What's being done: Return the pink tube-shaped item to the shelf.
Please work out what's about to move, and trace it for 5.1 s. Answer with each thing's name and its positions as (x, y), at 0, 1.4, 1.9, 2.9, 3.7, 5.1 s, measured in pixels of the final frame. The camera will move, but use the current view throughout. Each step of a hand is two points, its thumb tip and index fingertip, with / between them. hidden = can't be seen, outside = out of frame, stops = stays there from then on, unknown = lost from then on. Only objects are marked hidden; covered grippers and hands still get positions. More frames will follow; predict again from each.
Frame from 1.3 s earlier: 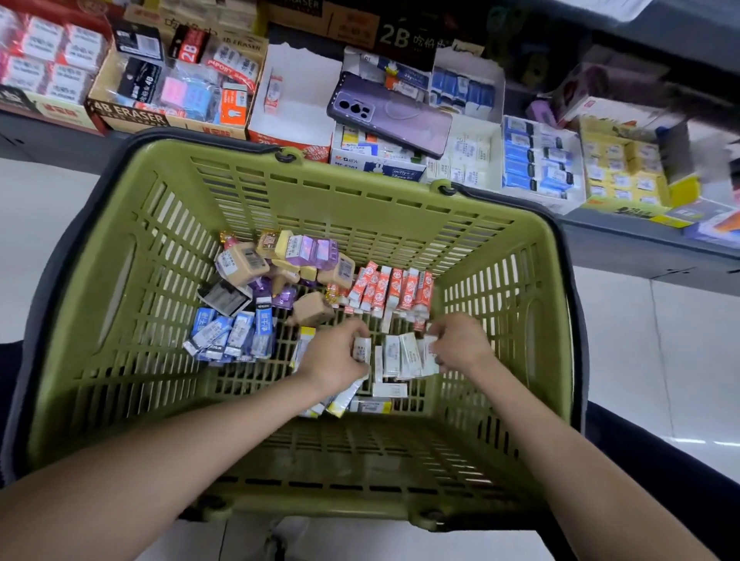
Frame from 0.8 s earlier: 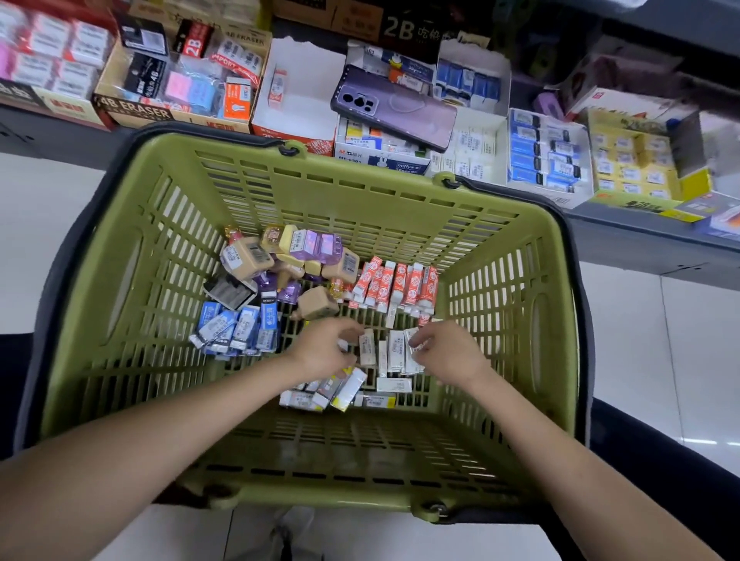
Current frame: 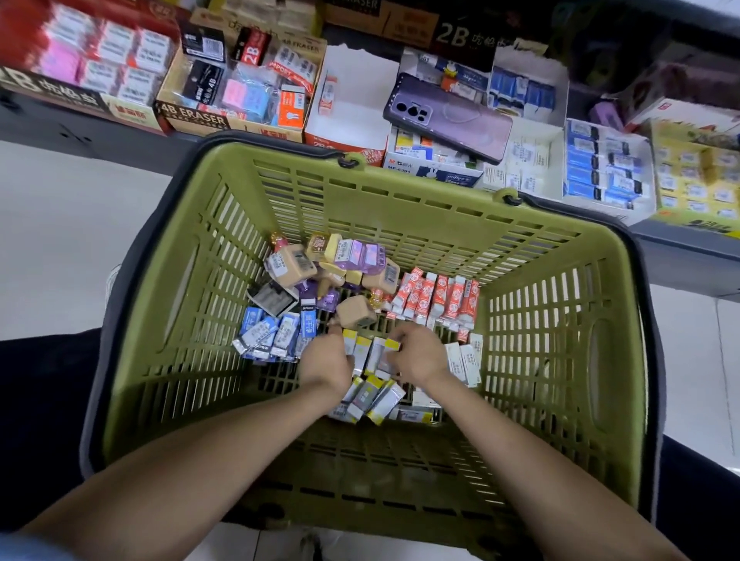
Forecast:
yellow-and-white eraser: (387, 356) (372, 364) (399, 344) (365, 356) (365, 356) hidden
left hand: (347, 349)/(336, 327) (336, 370)/(346, 338) (325, 386)/(370, 364) (325, 390)/(358, 356) (430, 352)/(420, 332) (442, 298)/(425, 286)
right hand: (390, 355)/(389, 338) (379, 350)/(378, 331) (415, 337)/(414, 328) (436, 421)/(412, 398) (436, 361)/(470, 336) (447, 299)/(456, 297)

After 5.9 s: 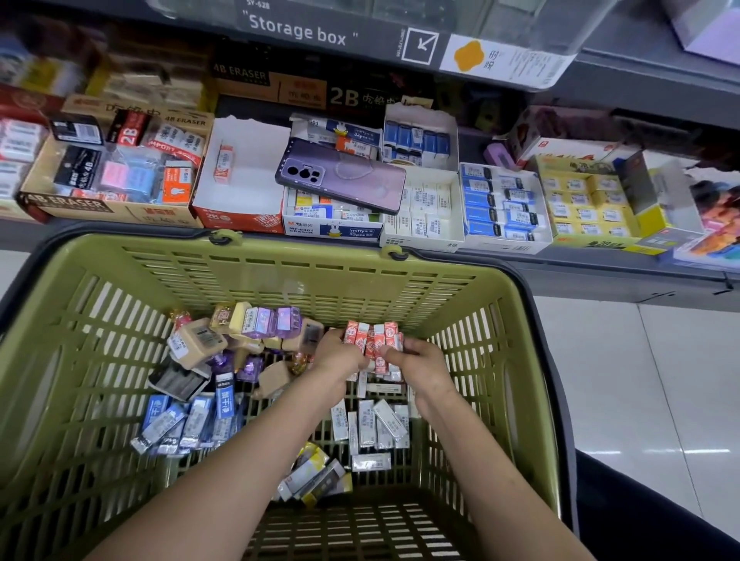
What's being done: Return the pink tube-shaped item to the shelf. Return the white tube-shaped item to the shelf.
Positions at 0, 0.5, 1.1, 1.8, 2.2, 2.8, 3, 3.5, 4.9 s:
bunch of red-and-white erasers: (373, 344) (358, 343) (248, 4) outside outside outside outside outside outside
left hand: (368, 371)/(364, 344) (384, 337)/(365, 317) outside outside outside outside outside outside outside
right hand: (377, 346)/(383, 342) (366, 351)/(367, 327) outside outside outside outside outside outside outside

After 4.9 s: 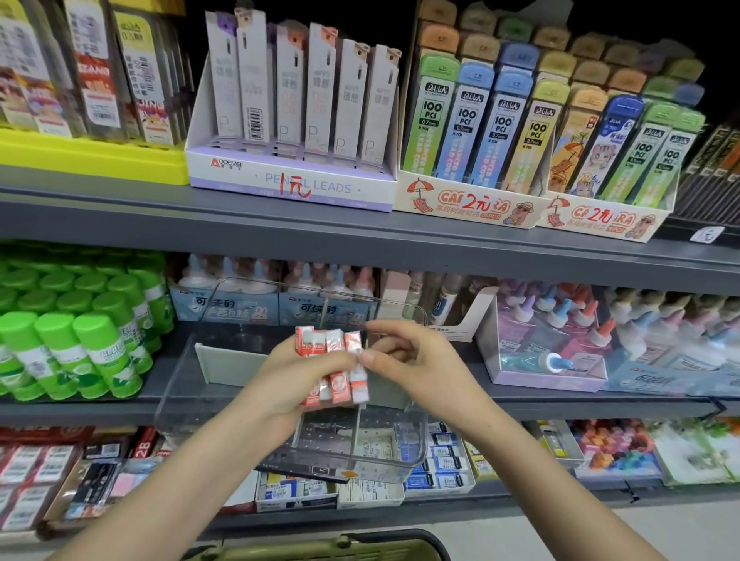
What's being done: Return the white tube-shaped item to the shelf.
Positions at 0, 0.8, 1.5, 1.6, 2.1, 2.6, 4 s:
bunch of red-and-white erasers: (331, 364) (320, 352) (324, 357) (324, 357) (329, 357) (344, 353) (310, 355)
left hand: (357, 364)/(354, 344) (357, 350)/(344, 338) (359, 358)/(345, 344) (358, 356)/(344, 342) (364, 345)/(352, 332) (381, 351)/(369, 337) (345, 354)/(332, 337)
right hand: (356, 356)/(357, 324) (393, 345)/(386, 317) (409, 361)/(397, 343) (420, 359)/(408, 344) (392, 332)/(393, 327) (361, 379)/(371, 345) (378, 326)/(373, 318)

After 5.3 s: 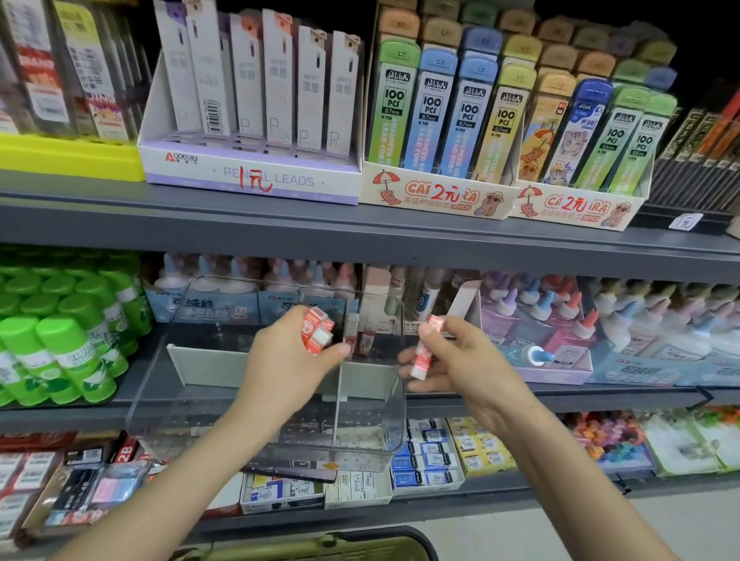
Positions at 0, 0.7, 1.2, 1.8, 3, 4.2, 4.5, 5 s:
bunch of red-and-white erasers: (317, 331) (328, 336) (321, 341) (291, 348) (292, 338) (293, 350) (301, 347) hidden
red-and-white eraser: (425, 348) (380, 336) (358, 353) hidden hidden hidden hidden hidden
red-and-white eraser: hidden hidden hidden hidden (386, 333) (350, 353) hidden hidden
red-and-white eraser: hidden hidden hidden hidden hidden hidden (314, 361) (385, 340)
left hand: (349, 340)/(325, 335) (351, 358)/(324, 350) (345, 362)/(327, 348) (322, 355)/(315, 341) (331, 341)/(314, 336) (305, 351)/(314, 339) (325, 355)/(328, 337) (307, 335)/(316, 332)
right hand: (418, 326)/(411, 330) (370, 355)/(379, 337) (375, 366)/(373, 351) (359, 363)/(369, 339) (378, 341)/(389, 332) (349, 373)/(362, 354) (349, 334)/(347, 327) (394, 328)/(397, 319)

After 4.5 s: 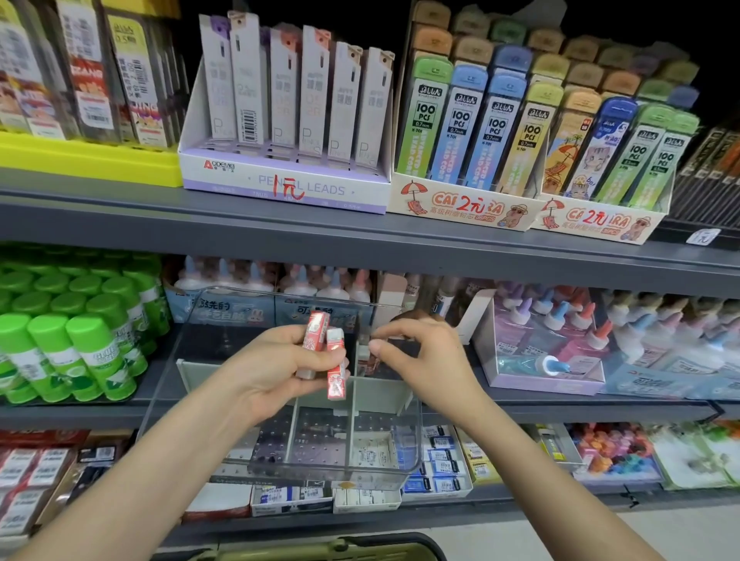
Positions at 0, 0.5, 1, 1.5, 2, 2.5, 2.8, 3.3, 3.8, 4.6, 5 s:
red-and-white eraser: (335, 365) (406, 347) (375, 360) (375, 361) (375, 361) hidden hidden hidden hidden hidden hidden
red-and-white eraser: hidden (309, 341) (332, 347) (346, 348) (388, 332) (367, 361) (365, 355) (373, 368) hidden hidden hidden
left hand: (346, 360)/(348, 343) (328, 339)/(336, 337) (344, 352)/(340, 333) (358, 362)/(354, 340) (356, 347)/(351, 338) (328, 390)/(320, 381) (330, 392)/(322, 381) (294, 424)/(291, 406) outside outside outside
right hand: (369, 339)/(367, 333) (414, 335)/(417, 326) (370, 369)/(376, 352) (368, 333)/(370, 321) (403, 334)/(398, 317) (359, 363)/(357, 344) (357, 361)/(359, 341) (372, 424)/(374, 423) outside outside outside

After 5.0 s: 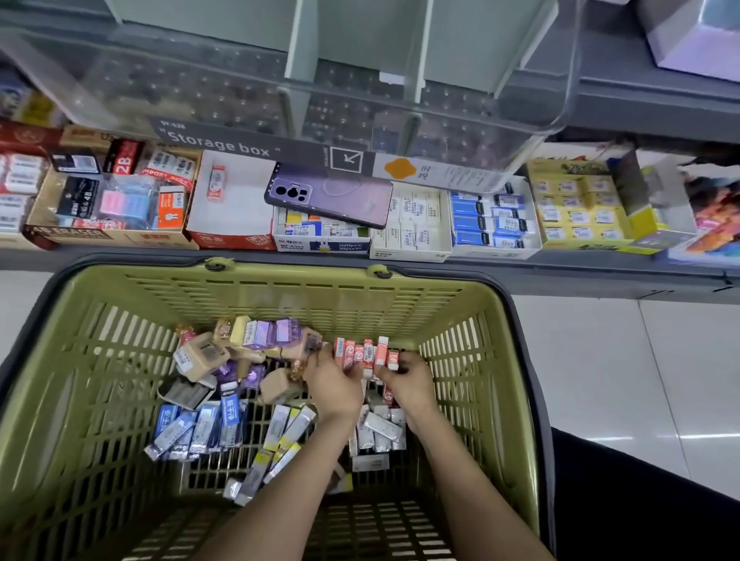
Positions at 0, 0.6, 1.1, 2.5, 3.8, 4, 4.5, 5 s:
second bunch of red-and-white erasers: (365, 355) (371, 357) (375, 361) (371, 175) outside outside outside outside

